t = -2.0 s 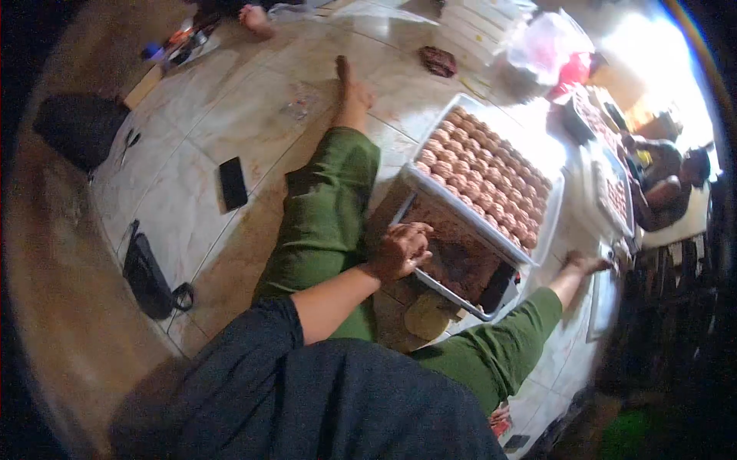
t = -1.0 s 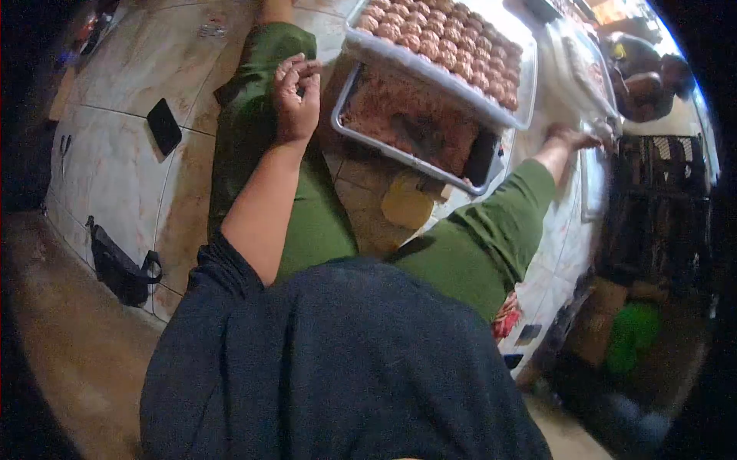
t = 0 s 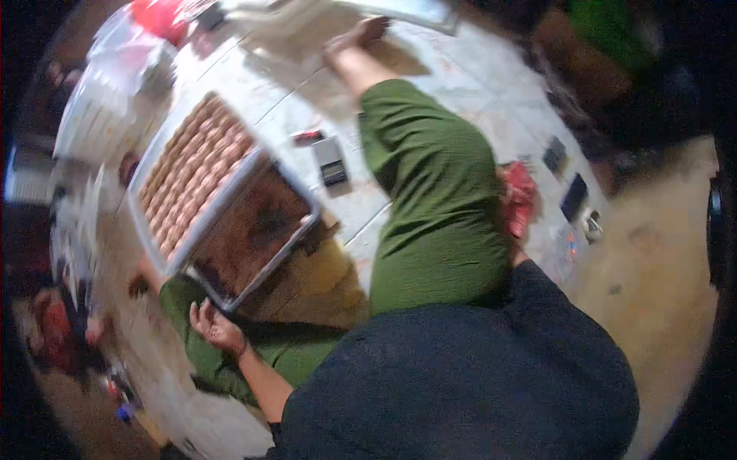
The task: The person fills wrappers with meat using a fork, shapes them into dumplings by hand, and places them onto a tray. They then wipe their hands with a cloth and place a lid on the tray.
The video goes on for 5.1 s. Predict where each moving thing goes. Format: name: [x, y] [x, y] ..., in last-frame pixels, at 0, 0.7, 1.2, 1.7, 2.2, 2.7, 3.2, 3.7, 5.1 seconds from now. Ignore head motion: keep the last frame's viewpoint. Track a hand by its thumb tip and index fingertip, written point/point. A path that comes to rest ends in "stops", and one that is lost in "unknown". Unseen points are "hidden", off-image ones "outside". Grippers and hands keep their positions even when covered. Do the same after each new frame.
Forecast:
maroon checked cloth: [128, 169] [128, 169] [128, 169] [128, 169] [128, 169] [128, 169] [128, 169] [128, 169] [126, 218]
left hand: [210, 308]/[205, 305] [227, 282]/[222, 282] [229, 286]/[223, 276] [231, 286]/[224, 285] [230, 284]/[220, 283] [211, 299]/[187, 295] [143, 342]/[131, 350] [159, 337]/[152, 344] [164, 347]/[163, 345]

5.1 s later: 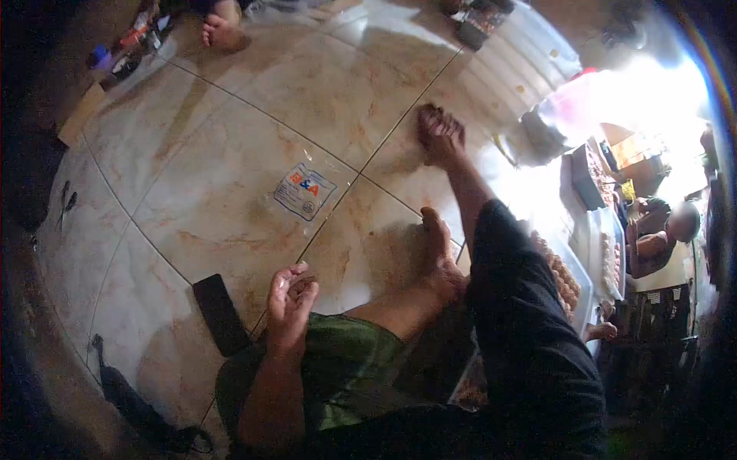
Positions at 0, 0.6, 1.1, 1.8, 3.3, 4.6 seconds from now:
maroon checked cloth: [435, 122] [465, 397] outside outside [517, 426] [519, 433]
left hand: [310, 284]/[300, 269] [355, 358]/[361, 317] outside [539, 455]/[555, 435] [533, 456]/[523, 443] [538, 452]/[549, 435]
right hand: [427, 124]/[433, 111] [538, 423]/[548, 416] outside [492, 450]/[493, 441] [494, 431]/[494, 419] [490, 438]/[490, 427]

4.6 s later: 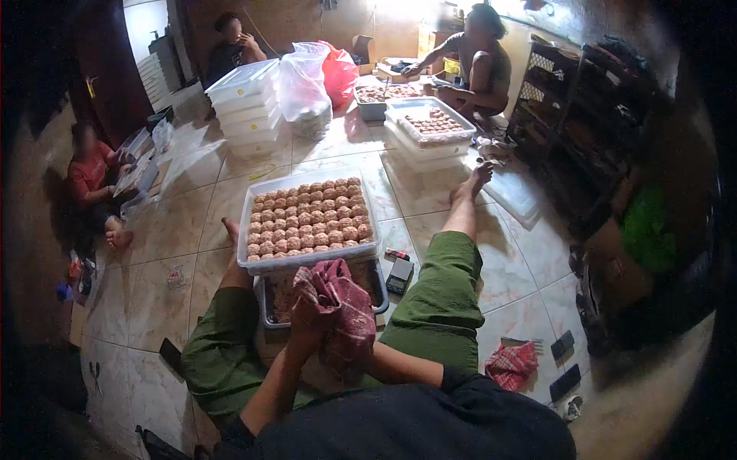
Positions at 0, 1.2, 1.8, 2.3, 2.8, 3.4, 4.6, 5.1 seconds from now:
maroon checked cloth: [341, 308] [305, 312] [321, 289] [342, 290] [339, 287] [315, 288] [321, 332] [323, 333]
left hand: [339, 308]/[323, 284] [271, 299]/[308, 277] [302, 326]/[325, 288] [244, 303]/[295, 281] [307, 324]/[304, 282] [321, 359]/[290, 286] [317, 330]/[317, 318] [310, 329]/[310, 322]
right hand: [325, 330]/[315, 322] [300, 302]/[296, 286] [330, 269]/[317, 261] [321, 300]/[323, 279] [332, 272]/[329, 258] [308, 296]/[304, 281] [312, 312]/[297, 308] [315, 336]/[303, 318]

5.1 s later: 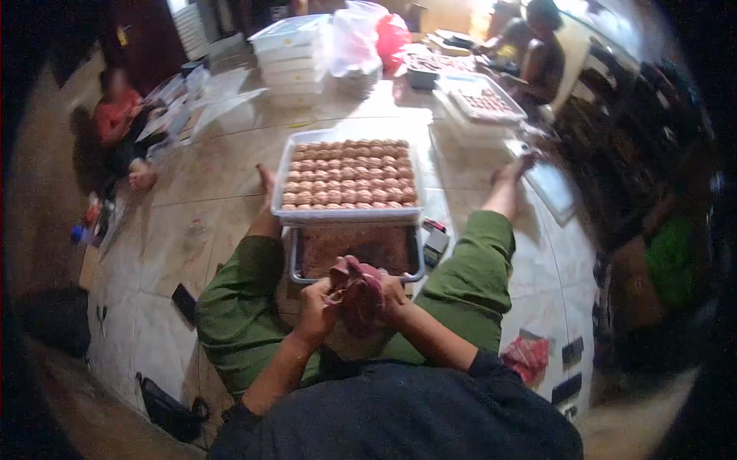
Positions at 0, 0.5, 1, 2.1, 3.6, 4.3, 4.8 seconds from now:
maroon checked cloth: [359, 296] [360, 295] [364, 311] [394, 319] [393, 323] [382, 312] [382, 312]
translucent plastic lid: [546, 184] [546, 184] [546, 184] [546, 184] [549, 267] [564, 243] [488, 155]
translucent plastic lid: hidden hidden hidden hidden [555, 248] [473, 237] [473, 237]
left hand: [347, 289]/[346, 282] [354, 322]/[328, 267] [363, 317]/[364, 300] [404, 314]/[417, 292] [407, 318]/[416, 301] [348, 266]/[350, 256] [282, 250]/[272, 242]
right hand: [351, 297]/[340, 276] [366, 300]/[366, 272] [441, 290]/[436, 261] [539, 223]/[550, 209] [555, 313]/[564, 318] [591, 255]/[591, 256] [495, 162]/[504, 161]

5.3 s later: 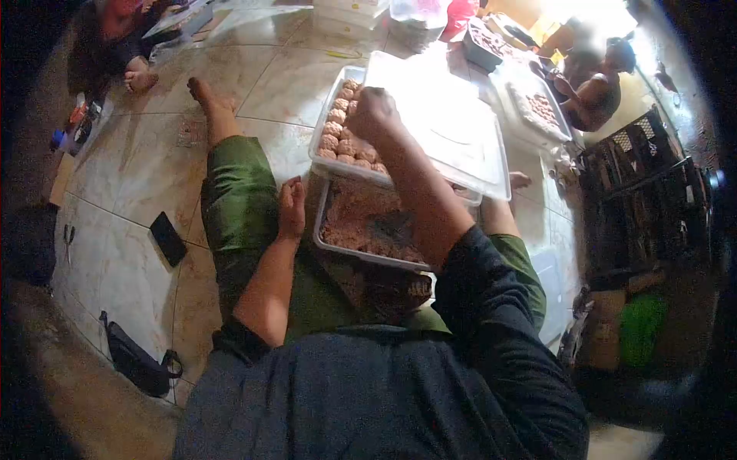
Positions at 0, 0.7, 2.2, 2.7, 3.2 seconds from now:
translucent plastic lid: [438, 124] [400, 123] [409, 139] [409, 126] [410, 133]
left hand: [296, 183]/[300, 178] [279, 158]/[270, 144] [314, 129]/[315, 120] [321, 125]/[318, 114] [328, 131]/[307, 108]
right hand: [346, 116]/[359, 109] [446, 113]/[463, 109] [477, 167]/[481, 168] [479, 168]/[483, 162] [484, 166]/[501, 157]

